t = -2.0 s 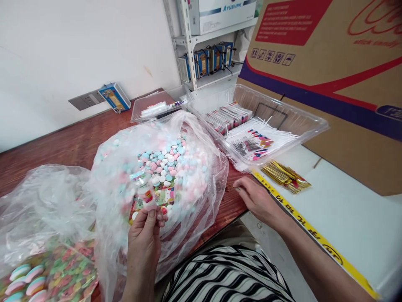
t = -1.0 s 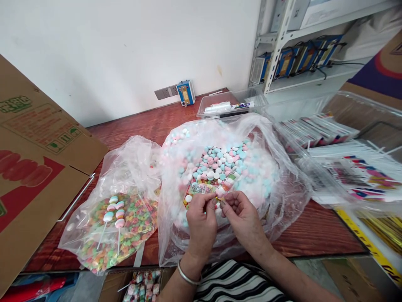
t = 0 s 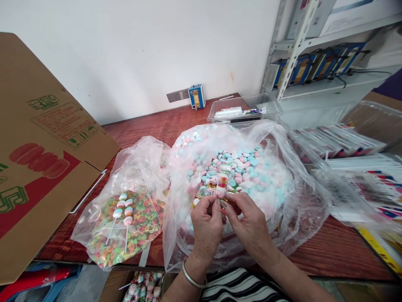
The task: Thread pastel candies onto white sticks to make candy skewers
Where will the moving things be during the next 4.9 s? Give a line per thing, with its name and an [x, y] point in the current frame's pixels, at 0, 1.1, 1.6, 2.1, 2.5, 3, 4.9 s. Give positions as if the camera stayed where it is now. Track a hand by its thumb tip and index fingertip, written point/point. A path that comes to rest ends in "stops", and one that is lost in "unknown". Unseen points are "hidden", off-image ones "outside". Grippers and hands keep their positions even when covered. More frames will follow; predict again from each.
wrapped candy skewer: [222, 180] [229, 205] [155, 232] hidden hidden hidden hidden
clear printed candy wrapper: [207, 192] [207, 192] [207, 192] [217, 193] [215, 200] [214, 200] [191, 214]
left hand: [219, 199]/[222, 200] [212, 236]/[238, 227] [174, 234]/[174, 231] [164, 278]/[166, 268] [223, 199]/[226, 191] [219, 194]/[216, 191] [191, 208]/[193, 212]
right hand: [226, 204]/[222, 197] [236, 212]/[241, 220] [215, 219]/[212, 216] [231, 196]/[230, 194] [236, 195]/[231, 195] [231, 198]/[237, 210] [191, 239]/[189, 223]

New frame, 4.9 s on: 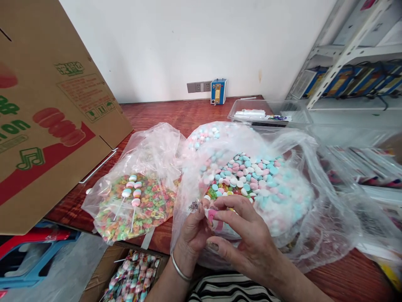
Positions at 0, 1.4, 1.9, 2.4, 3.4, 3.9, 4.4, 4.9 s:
pastel candy skewer with pink base: [137, 194] [185, 213] hidden hidden [241, 215] [233, 207] [233, 205] [235, 204]
clear printed candy wrapper: [203, 211] [140, 213] [180, 200] [190, 200] [203, 193] [216, 186] [219, 189] [226, 187]
left hand: [206, 204]/[205, 209] [137, 205]/[141, 207] [179, 194]/[181, 194] [191, 193]/[191, 194] [211, 189]/[206, 190] [221, 177]/[219, 182] [224, 179]/[223, 183] [222, 177]/[227, 177]

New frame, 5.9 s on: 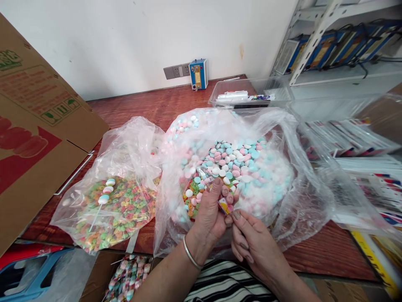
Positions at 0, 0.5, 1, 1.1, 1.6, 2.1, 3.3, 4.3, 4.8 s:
pastel candy skewer with pink base: [219, 195] [224, 186] [221, 187] [221, 186] [223, 188] [229, 198] [274, 204] [268, 212] [275, 212]
clear printed candy wrapper: [214, 189] [222, 182] [219, 185] [219, 183] [221, 183] [227, 192] [276, 202] [269, 210] [279, 212]
left hand: [217, 176]/[219, 184] [239, 192]/[236, 189] [234, 194]/[238, 190] [235, 195]/[238, 189] [240, 211]/[239, 210] [245, 222]/[238, 220] [269, 224]/[267, 229] [259, 226]/[257, 231] [251, 217]/[255, 218]
right hand: [233, 213]/[229, 224] [237, 203]/[232, 209] [235, 205]/[229, 199] [235, 203]/[229, 201] [239, 213]/[239, 235] [254, 233]/[246, 243] [310, 253]/[302, 255] [301, 248]/[300, 255] [269, 220]/[267, 229]

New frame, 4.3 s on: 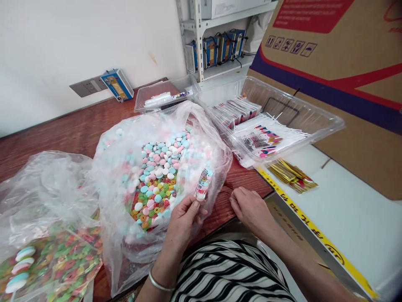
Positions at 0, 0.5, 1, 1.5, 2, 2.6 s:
pastel candy skewer with pink base: [203, 185] [203, 183] [190, 173] [178, 169] [181, 167] [167, 165]
clear printed candy wrapper: [203, 183] [206, 181] [192, 171] [178, 167] [182, 165] [168, 162]
gold twist tie: hidden hidden [184, 190] [178, 188] [177, 188] [166, 187]
left hand: [199, 199]/[201, 204] [190, 197]/[195, 195] [181, 191]/[183, 190] [176, 187]/[178, 186] [173, 190]/[178, 184] [164, 188]/[169, 184]
right hand: [234, 198]/[235, 203] [199, 191]/[201, 199] [187, 194]/[189, 201] [180, 187]/[183, 194] [179, 189]/[178, 193] [163, 187]/[166, 190]

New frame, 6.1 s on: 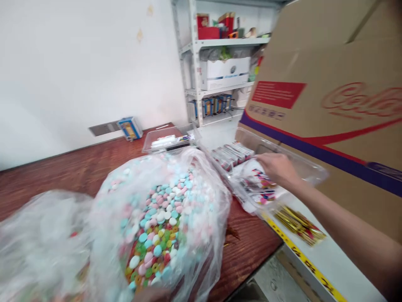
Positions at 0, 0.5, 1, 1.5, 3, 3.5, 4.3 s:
clear printed candy wrapper: hidden [146, 262] [104, 298] outside [98, 298] [101, 291] outside

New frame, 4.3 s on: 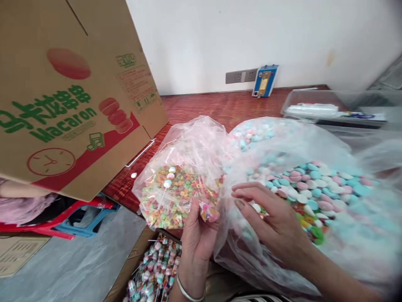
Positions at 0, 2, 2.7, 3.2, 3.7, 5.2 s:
pastel candy skewer with blue base: [170, 176] [336, 249] [336, 256] [334, 257] [328, 263] [325, 246]
clear printed candy wrapper: [202, 210] [265, 204] [266, 206] [263, 204] [275, 208] [307, 211]
left hand: [196, 196]/[199, 202] [265, 190]/[266, 197] [270, 193]/[266, 200] [267, 193]/[267, 197] [283, 198]/[279, 204] [314, 211]/[334, 228]
right hand: [239, 203]/[229, 200] outside outside outside outside [366, 292]/outside

